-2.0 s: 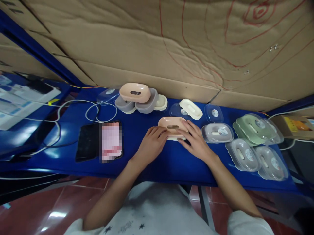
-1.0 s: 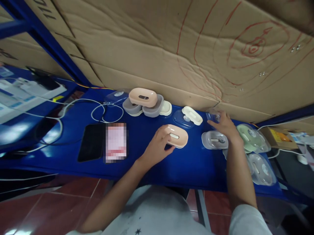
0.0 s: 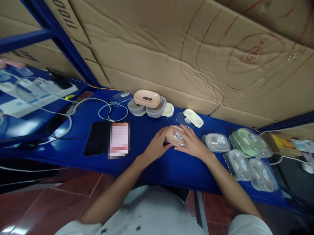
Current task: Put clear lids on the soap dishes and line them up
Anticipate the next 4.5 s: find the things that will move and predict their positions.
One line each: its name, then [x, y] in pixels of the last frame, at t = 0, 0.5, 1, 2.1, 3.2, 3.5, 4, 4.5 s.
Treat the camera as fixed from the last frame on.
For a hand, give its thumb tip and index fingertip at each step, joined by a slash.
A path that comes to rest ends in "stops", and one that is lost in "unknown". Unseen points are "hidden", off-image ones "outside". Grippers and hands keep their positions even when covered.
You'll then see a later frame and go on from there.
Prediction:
peach soap dish: [176, 136] [177, 137] [212, 120] [214, 124] stops
clear lid with sticker: [177, 135] [178, 137] [214, 119] [214, 122] stops
gray soap dish: [156, 109] [156, 109] [156, 109] [172, 116] [202, 123] [191, 133] [183, 128] [185, 129]
clear lid with sticker: [184, 119] [184, 119] [184, 125] [169, 141] stops
cream soap dish tray: [193, 117] [193, 117] [193, 117] [183, 129] [187, 133] [187, 133] [181, 135] hidden
cream soap dish tray: [168, 110] [168, 110] [168, 110] [180, 122] [185, 120] [187, 117] stops
left hand: [171, 143]/[173, 128] [170, 144]/[175, 129] [179, 137]/[185, 128] [169, 126]/[172, 125] [181, 125]/[182, 124] [171, 117]/[180, 112] [164, 120]/[167, 112] [171, 144]/[176, 137]
right hand: [175, 148]/[173, 129] [178, 149]/[176, 132] [211, 125]/[215, 114] [187, 135]/[186, 125] [202, 130]/[203, 127] [194, 136]/[193, 136] [186, 139]/[182, 131] [187, 139]/[184, 131]

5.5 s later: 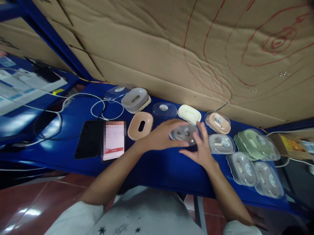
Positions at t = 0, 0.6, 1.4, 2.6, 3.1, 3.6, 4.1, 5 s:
gray soap dish: [184, 134] [192, 134] [191, 135] [180, 131] [181, 130] [181, 129] [181, 130] [184, 127]
clear lid with sticker: [185, 132] [193, 132] [191, 133] [181, 130] [182, 129] [181, 128] [181, 128] [185, 125]
left hand: [188, 143]/[191, 125] [179, 137]/[186, 127] [179, 141]/[185, 133] [173, 139]/[178, 119] [174, 138]/[180, 119] [176, 139]/[181, 120] [178, 140]/[182, 121] [159, 127]/[160, 120]
right hand: [181, 148]/[190, 132] [192, 134]/[200, 127] [190, 135]/[198, 127] [181, 142]/[183, 128] [181, 141]/[186, 125] [182, 140]/[183, 126] [183, 140]/[184, 125] [186, 135]/[185, 123]

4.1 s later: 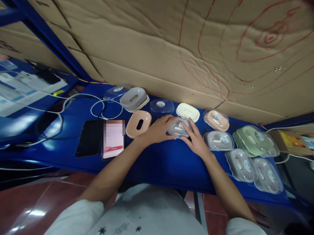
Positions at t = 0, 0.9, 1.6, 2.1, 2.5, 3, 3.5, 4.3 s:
peach soap dish: [139, 123] [140, 122] [169, 139] [170, 141] [164, 152] [166, 144] [172, 145] [172, 149]
clear lid with sticker: [162, 106] [162, 106] [162, 106] [162, 106] [162, 106] [162, 106] [162, 106] [166, 113]
cream soap dish tray: [188, 112] [188, 112] [188, 112] [190, 110] [196, 109] [170, 156] [172, 155] hidden
left hand: [176, 138]/[180, 119] [158, 125]/[159, 118] [165, 127]/[167, 126] [169, 150]/[173, 140] [158, 163]/[162, 158] [163, 157]/[166, 152] [167, 156]/[171, 152] [158, 117]/[161, 111]
right hand: [181, 138]/[182, 123] [185, 133]/[183, 121] [181, 140]/[179, 129] [202, 124]/[195, 114] [198, 121]/[198, 118] [186, 159]/[182, 153] [180, 156]/[176, 148] [179, 157]/[176, 148]

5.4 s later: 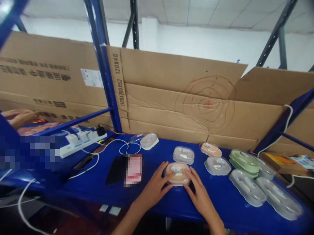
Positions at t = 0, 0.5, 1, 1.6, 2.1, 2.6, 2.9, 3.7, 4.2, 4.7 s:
peach soap dish: [178, 174] [176, 176] [177, 176] [174, 174] [168, 163] [184, 154] stops
clear lid with sticker: [178, 171] [176, 173] [176, 173] [174, 171] [168, 160] [184, 152] stops
gray soap dish: [149, 140] [149, 140] [149, 140] [150, 142] [156, 145] [165, 153] [166, 154] [168, 165] stops
clear lid with sticker: [137, 138] [137, 138] [137, 138] [137, 138] [137, 138] [137, 138] [137, 138] [140, 142] [145, 144] [168, 162]
cream soap dish tray: [153, 144] [153, 144] [153, 144] [154, 146] [158, 150] [165, 162] [167, 166] [166, 174] hidden hidden
left hand: [169, 186]/[175, 175] [169, 183]/[174, 171] [169, 186]/[172, 174] [154, 148]/[152, 142] [155, 153]/[154, 149] [161, 157]/[161, 154] [164, 159]/[162, 157] [153, 146]/[154, 141] [148, 149]/[145, 142] [168, 168]/[168, 159]
right hand: [186, 186]/[185, 172] [186, 185]/[184, 171] [187, 186]/[181, 173] [182, 181]/[177, 170] [175, 172]/[171, 162] [176, 170]/[172, 160] [174, 173]/[170, 166] [173, 176]/[169, 168] [173, 177]/[168, 168] [174, 173]/[172, 157]

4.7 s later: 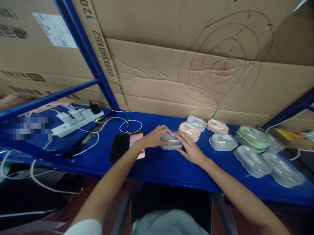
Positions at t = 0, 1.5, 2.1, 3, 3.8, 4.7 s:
clear lid with sticker: [189, 129] [189, 129] [189, 129] [190, 127] [187, 129] [187, 123]
gray soap dish: [171, 141] [169, 140] [169, 140] [169, 135] [167, 132] [166, 125]
clear lid with sticker: [171, 138] [169, 138] [169, 138] [169, 133] [172, 137] [173, 122]
left hand: [171, 144]/[171, 136] [158, 148]/[156, 132] [136, 157]/[134, 147] [163, 140]/[165, 127] [168, 134]/[164, 130] [169, 138]/[172, 137]
right hand: [177, 149]/[176, 134] [178, 148]/[173, 135] [178, 148]/[173, 136] [175, 137]/[172, 130] [193, 136]/[189, 128] [191, 141]/[189, 134]

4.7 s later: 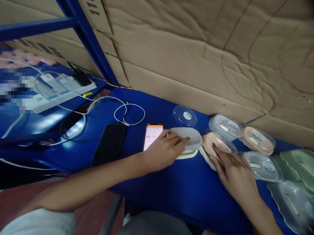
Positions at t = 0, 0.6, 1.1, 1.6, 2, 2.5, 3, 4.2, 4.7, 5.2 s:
peach soap dish: [257, 140] [257, 140] [257, 140] [257, 140] [257, 140] [254, 140] [252, 139] [248, 135] stops
clear lid with sticker: [257, 138] [257, 138] [257, 138] [257, 138] [257, 138] [255, 136] [253, 135] [264, 145] [273, 146] [273, 146]
clear lid with sticker: [226, 125] [222, 126] [223, 128] hidden hidden hidden [228, 117] stops
peach soap dish: [216, 146] [211, 148] [211, 148] [211, 148] [211, 148] [205, 155] [204, 184] [185, 123] stops
clear lid with sticker: [226, 144] [233, 160] stops
gray soap dish: [185, 138] [177, 120] stops
cream soap dish tray: [187, 153] [184, 151] [185, 149] [185, 146] [184, 143] [181, 139] [188, 141] stops
gray soap dish: [261, 167] [261, 167] [261, 167] [261, 167] [261, 167] [261, 167] [261, 167] [261, 167] [261, 167] [240, 171]
clear lid with sticker: [262, 165] [262, 165] [262, 165] [262, 165] [262, 165] [262, 165] [262, 165] [262, 165] [256, 174] outside
left hand: [182, 148]/[186, 145] [182, 164]/[181, 156] [183, 160]/[184, 157] [179, 156]/[182, 155] [178, 151]/[179, 152] [176, 148]/[180, 149] [190, 192]/[202, 175] [173, 133]/[182, 129] [177, 136]/[179, 135] [177, 138]/[180, 139]
right hand: [213, 158]/[211, 146] [228, 134]/[226, 122] [224, 136]/[224, 122] [236, 129]/[230, 120] [221, 140]/[218, 131] [234, 127]/[228, 122] [248, 138]/[248, 131] [270, 145]/[258, 137] [259, 170]/[250, 157] [235, 182]/[235, 167]

